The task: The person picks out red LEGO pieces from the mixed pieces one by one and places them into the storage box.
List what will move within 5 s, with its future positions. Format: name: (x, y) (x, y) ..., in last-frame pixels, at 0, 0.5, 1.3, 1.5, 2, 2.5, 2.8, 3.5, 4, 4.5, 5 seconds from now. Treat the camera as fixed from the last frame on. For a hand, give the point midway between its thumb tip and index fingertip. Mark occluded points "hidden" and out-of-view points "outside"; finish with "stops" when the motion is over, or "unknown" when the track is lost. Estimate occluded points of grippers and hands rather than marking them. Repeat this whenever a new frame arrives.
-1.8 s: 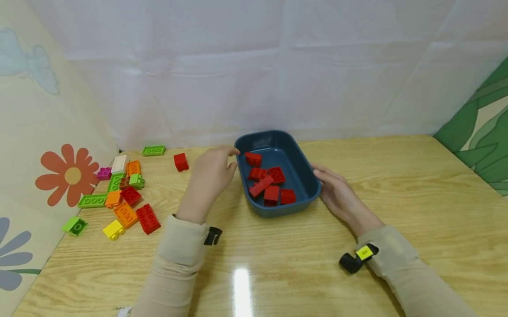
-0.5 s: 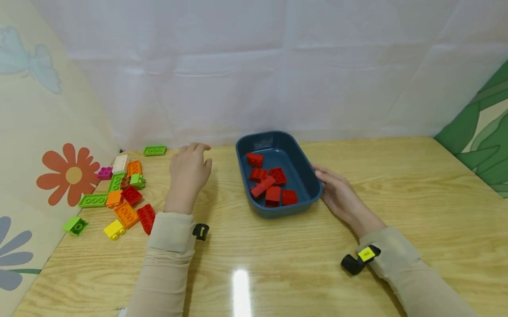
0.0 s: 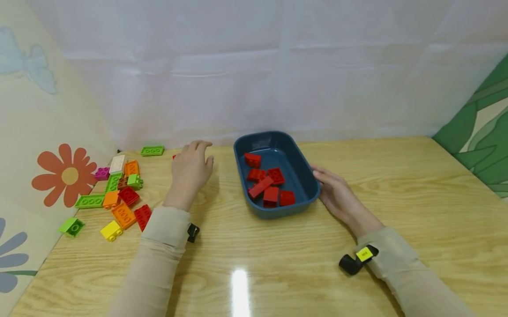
red LEGO block: (176, 160) (179, 161) (182, 161) (184, 163) (188, 163) (196, 157) (207, 153) (253, 157) (284, 172) (302, 183) (304, 184)
left hand: (222, 151) (206, 147) (195, 160) (194, 161) (201, 162) (211, 157) (222, 154) (268, 156) (301, 171) (314, 184) (315, 189)

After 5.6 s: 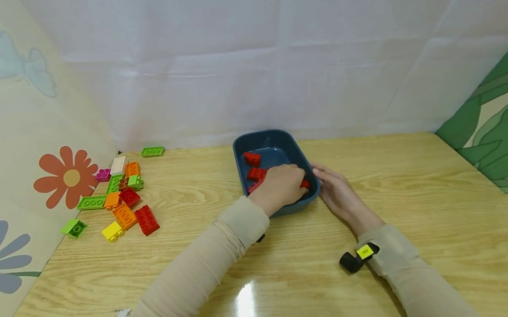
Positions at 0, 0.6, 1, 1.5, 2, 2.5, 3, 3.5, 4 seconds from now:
left hand: (314, 188) (309, 172) (307, 187) (286, 207) (249, 214) (214, 214) (186, 208) (171, 214) (170, 221)

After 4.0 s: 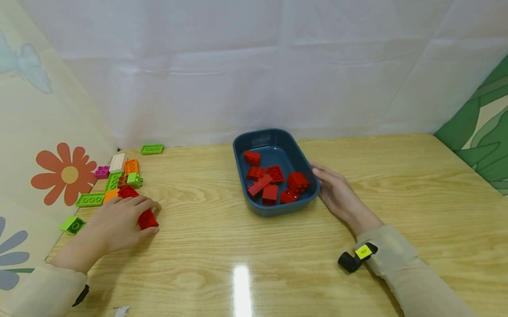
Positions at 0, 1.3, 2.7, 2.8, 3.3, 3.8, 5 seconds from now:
long red LEGO brick: (147, 219) (175, 196) (230, 152) (235, 151) (255, 143) (262, 159) (258, 161)
left hand: (169, 219) (193, 198) (248, 151) (252, 149) (273, 142) (279, 161) (276, 166)

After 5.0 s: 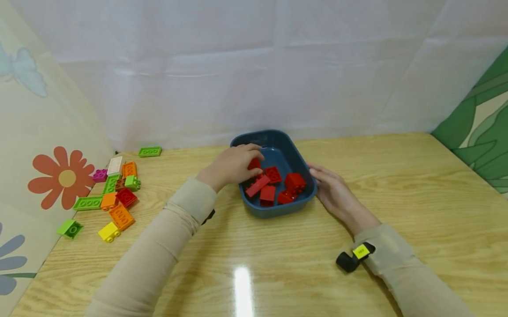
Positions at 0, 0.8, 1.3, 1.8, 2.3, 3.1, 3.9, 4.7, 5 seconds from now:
short red LEGO brick: (126, 198) (126, 198) (126, 198) (126, 198) (126, 197) (125, 197) (138, 184) (185, 187) (198, 184)
left hand: (273, 166) (259, 160) (241, 176) (209, 179) (168, 184) (145, 198) (155, 186) (203, 187) (216, 183)

